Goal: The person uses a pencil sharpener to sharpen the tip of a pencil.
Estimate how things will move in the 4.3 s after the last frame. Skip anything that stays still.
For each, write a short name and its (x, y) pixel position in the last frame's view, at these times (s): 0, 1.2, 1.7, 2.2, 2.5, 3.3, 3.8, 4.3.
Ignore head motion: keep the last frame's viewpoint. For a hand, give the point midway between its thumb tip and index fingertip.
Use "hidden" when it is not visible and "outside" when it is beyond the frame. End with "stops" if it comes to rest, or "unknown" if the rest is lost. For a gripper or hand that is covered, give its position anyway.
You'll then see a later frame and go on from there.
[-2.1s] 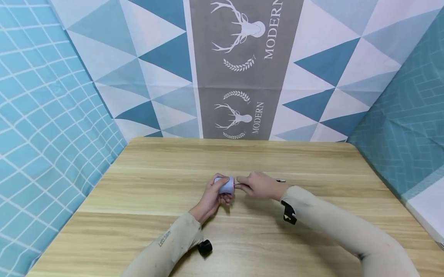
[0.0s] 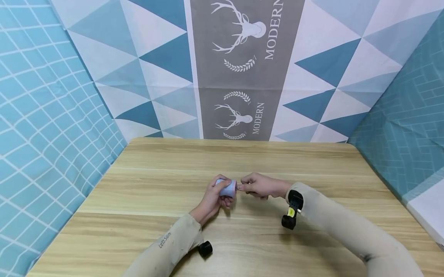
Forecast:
black pencil: hidden (239, 187) (243, 188) (247, 190) (245, 186) (237, 187) (250, 190) (250, 189)

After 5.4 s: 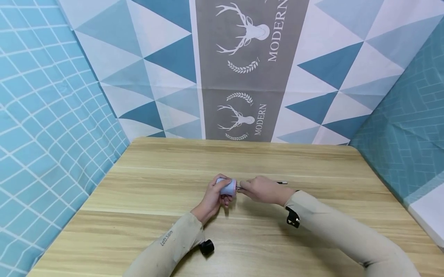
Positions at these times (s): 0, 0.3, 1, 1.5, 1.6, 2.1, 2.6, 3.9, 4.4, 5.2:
black pencil: (240, 189) (238, 189) (255, 192) (257, 194) (257, 194) (259, 194) (264, 193) (283, 166) (298, 166) (303, 179)
right hand: (239, 193) (242, 191) (241, 193) (239, 194) (239, 194) (241, 195) (245, 190) (276, 159) (292, 159) (298, 172)

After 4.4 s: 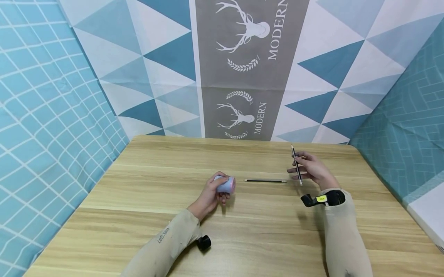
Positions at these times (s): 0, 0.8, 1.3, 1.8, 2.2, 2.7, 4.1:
black pencil: (297, 165) (303, 178) (301, 181) (301, 181) (300, 178) stops
right hand: (291, 158) (298, 171) (296, 176) (295, 176) (294, 166) (276, 174) (270, 181)

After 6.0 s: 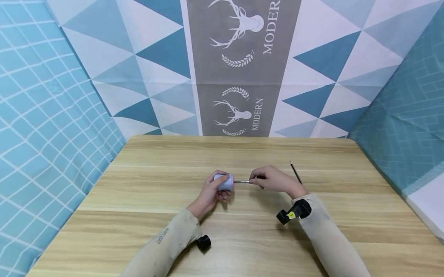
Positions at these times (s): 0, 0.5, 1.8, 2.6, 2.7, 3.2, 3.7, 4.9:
black pencil: (248, 182) (240, 181) (253, 187) (239, 182) (238, 182) (239, 185) (252, 187) (238, 182)

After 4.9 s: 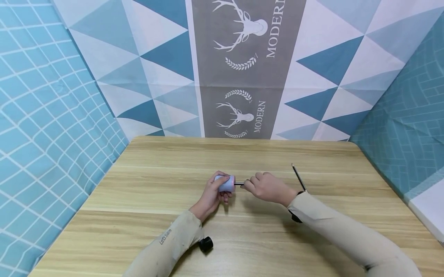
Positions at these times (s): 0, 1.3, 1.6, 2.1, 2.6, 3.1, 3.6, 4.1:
black pencil: (241, 184) (256, 189) (256, 188) (247, 185) (242, 185) (251, 189) (255, 187) (243, 186)

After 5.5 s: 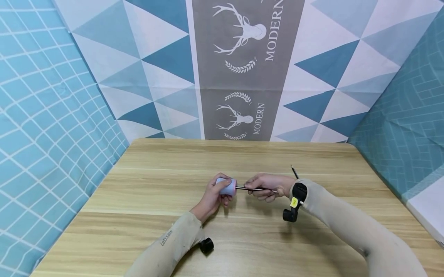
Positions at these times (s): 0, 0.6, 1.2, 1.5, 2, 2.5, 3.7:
black pencil: (255, 189) (243, 186) (242, 186) (243, 188) (253, 186) (247, 185) (240, 186)

